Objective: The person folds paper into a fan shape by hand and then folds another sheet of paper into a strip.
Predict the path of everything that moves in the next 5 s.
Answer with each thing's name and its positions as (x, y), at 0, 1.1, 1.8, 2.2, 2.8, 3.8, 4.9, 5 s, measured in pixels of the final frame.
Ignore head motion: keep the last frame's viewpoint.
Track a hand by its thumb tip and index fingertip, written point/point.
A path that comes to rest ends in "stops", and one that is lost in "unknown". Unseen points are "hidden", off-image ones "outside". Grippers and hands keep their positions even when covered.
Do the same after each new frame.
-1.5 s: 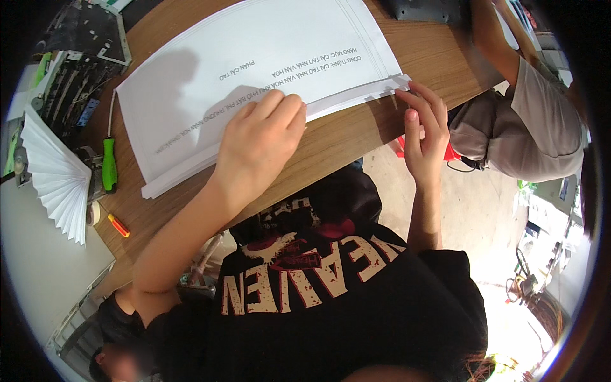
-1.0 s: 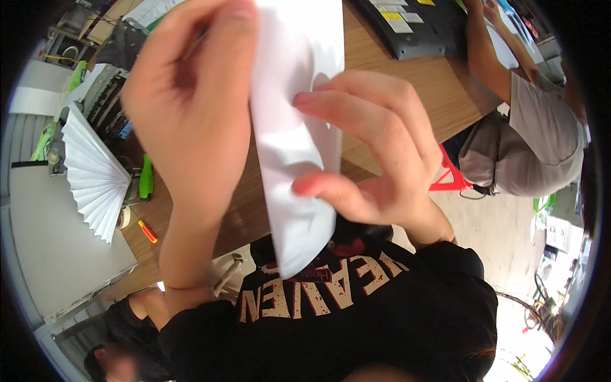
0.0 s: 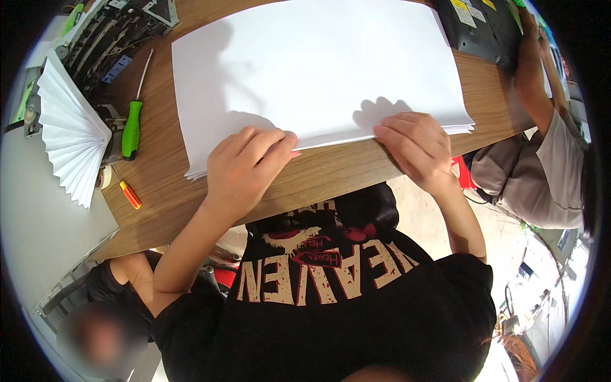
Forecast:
white printed paper sheet: (315, 76) (313, 79) (313, 83) (313, 83) (324, 78) (342, 69) (322, 86) (325, 90)
left hand: (284, 154)/(291, 138) (257, 127)/(248, 126) (248, 127)/(280, 110) (250, 136)/(303, 127) (309, 157)/(341, 124) (308, 165)/(331, 121) (226, 207)/(216, 175) (225, 213)/(221, 184)
right hand: (388, 146)/(379, 124) (403, 111)/(410, 108) (404, 112)/(405, 98) (398, 120)/(357, 117) (386, 145)/(360, 115) (438, 135)/(447, 101) (443, 162)/(459, 134) (451, 167)/(469, 144)

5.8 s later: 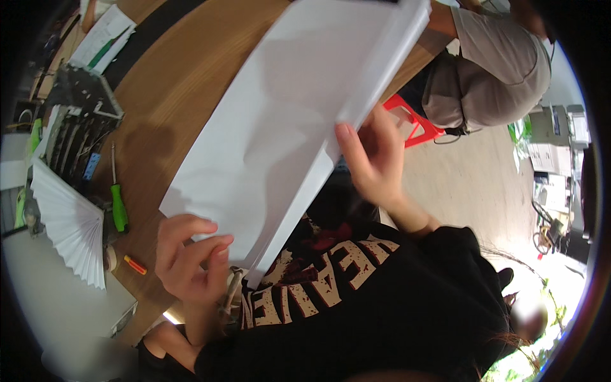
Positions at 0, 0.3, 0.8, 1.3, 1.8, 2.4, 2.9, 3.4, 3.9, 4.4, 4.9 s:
white printed paper sheet: (286, 129) (197, 149) (207, 62) (242, 117) (257, 147) (247, 139) (240, 131) (239, 137) (239, 140) (244, 127) (242, 130)
right hand: (342, 119)/(341, 118) (192, 17)/outside (301, 107)/(277, 98) (360, 116)/(347, 105) (387, 130)/(381, 124) (384, 90)/(377, 88) (371, 79)/(369, 77) (370, 76)/(371, 72) (371, 75)/(373, 72) (363, 75)/(366, 74) (368, 84)/(349, 78)

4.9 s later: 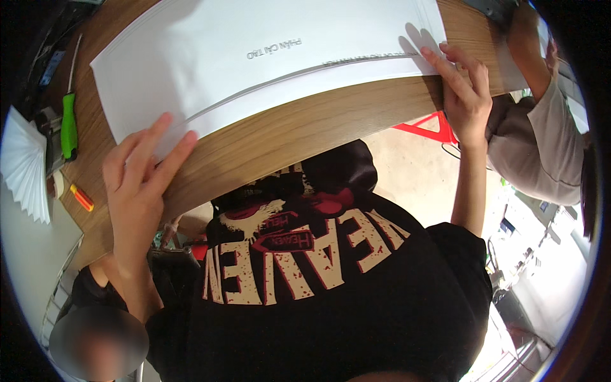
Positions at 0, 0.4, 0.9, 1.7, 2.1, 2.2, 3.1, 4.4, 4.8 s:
white printed paper sheet: (263, 48) (256, 53) (252, 59) (312, 78) outside hidden (257, 22) (263, 38) (256, 34)
left hand: (148, 168)/(183, 136) (176, 168)/(215, 128) (276, 167)/(265, 101) (312, 183)/(336, 143) (356, 165)/(405, 142) (380, 152)/(440, 120) (209, 116)/(221, 91) (143, 161)/(151, 139) (126, 131)/(123, 119)
right hand: (439, 71)/(429, 54) (417, 92)/(391, 64) (333, 161)/(316, 84) (364, 150)/(362, 146) (491, 38)/(499, 23) unknown

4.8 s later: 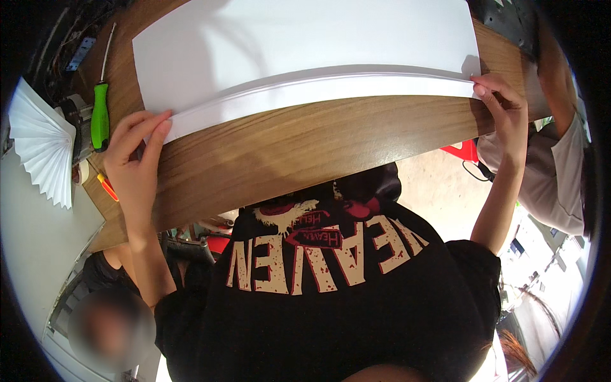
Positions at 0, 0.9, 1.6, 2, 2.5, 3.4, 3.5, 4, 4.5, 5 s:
white printed paper sheet: (310, 48) (287, 59) (315, 51) (310, 52) (305, 57) (349, 76) (360, 87) (496, 75) (305, 11) (318, 57)
left hand: (165, 126)/(163, 114) (167, 119)/(159, 112) (169, 147)/(193, 109) (221, 143)/(238, 100) (303, 149)/(305, 96) (346, 181)/(376, 139) (356, 189)/(390, 155) (352, 172)/(400, 161) (219, 86)/(250, 47) (231, 144)/(249, 118)
right hand: (477, 87)/(474, 80) (475, 74)/(478, 71) (477, 83)/(475, 71) (432, 119)/(441, 77) (382, 149)/(402, 73) (413, 151)/(420, 159) (417, 159)/(411, 167) (549, 92)/(551, 99) (388, 73)/(384, 55) (441, 121)/(444, 108)

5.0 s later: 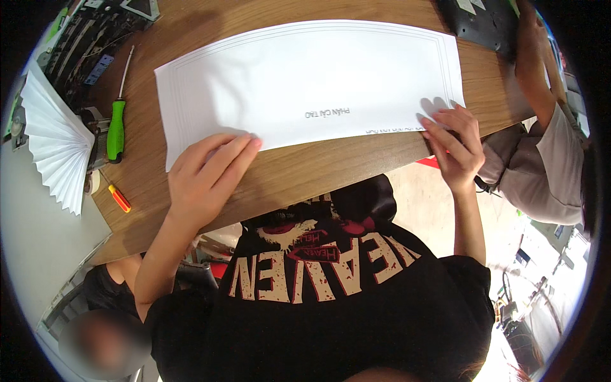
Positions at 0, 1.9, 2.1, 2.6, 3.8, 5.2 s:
white printed paper sheet: (310, 84) (311, 86) (312, 84) (314, 81) (300, 77) (361, 130)
left hand: (236, 162)/(252, 139) (214, 116)/(221, 104) (209, 127)/(225, 111) (246, 159)/(264, 117) (191, 164)/(174, 118) (266, 233)/(260, 198)
right hand: (426, 134)/(426, 121) (447, 109)/(446, 98) (446, 113)/(440, 101) (403, 150)/(404, 108) (350, 164)/(352, 102) (415, 156)/(413, 158)

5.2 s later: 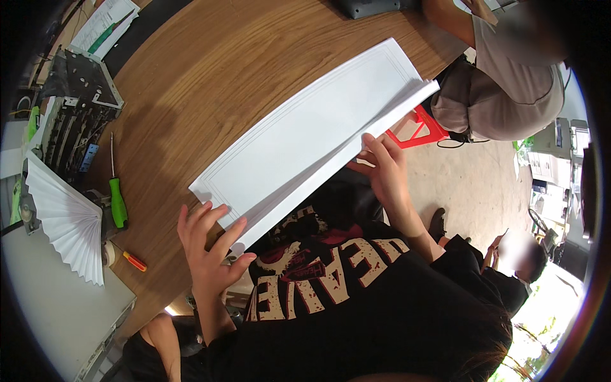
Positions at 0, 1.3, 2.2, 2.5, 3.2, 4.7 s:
white printed paper sheet: (310, 138) (261, 109) (255, 112) (255, 114) (248, 109) (256, 101)
left hand: (259, 250)/(243, 222) (221, 181)/(224, 164) (183, 199)/(187, 180) (181, 197)/(186, 180) (172, 173)/(165, 166) (160, 170)/(152, 165)
right hand: (364, 138)/(365, 141) (354, 112)/(342, 98) (389, 87)/(384, 78) (389, 93)/(383, 82) (377, 75)/(372, 66) (384, 68)/(381, 62)

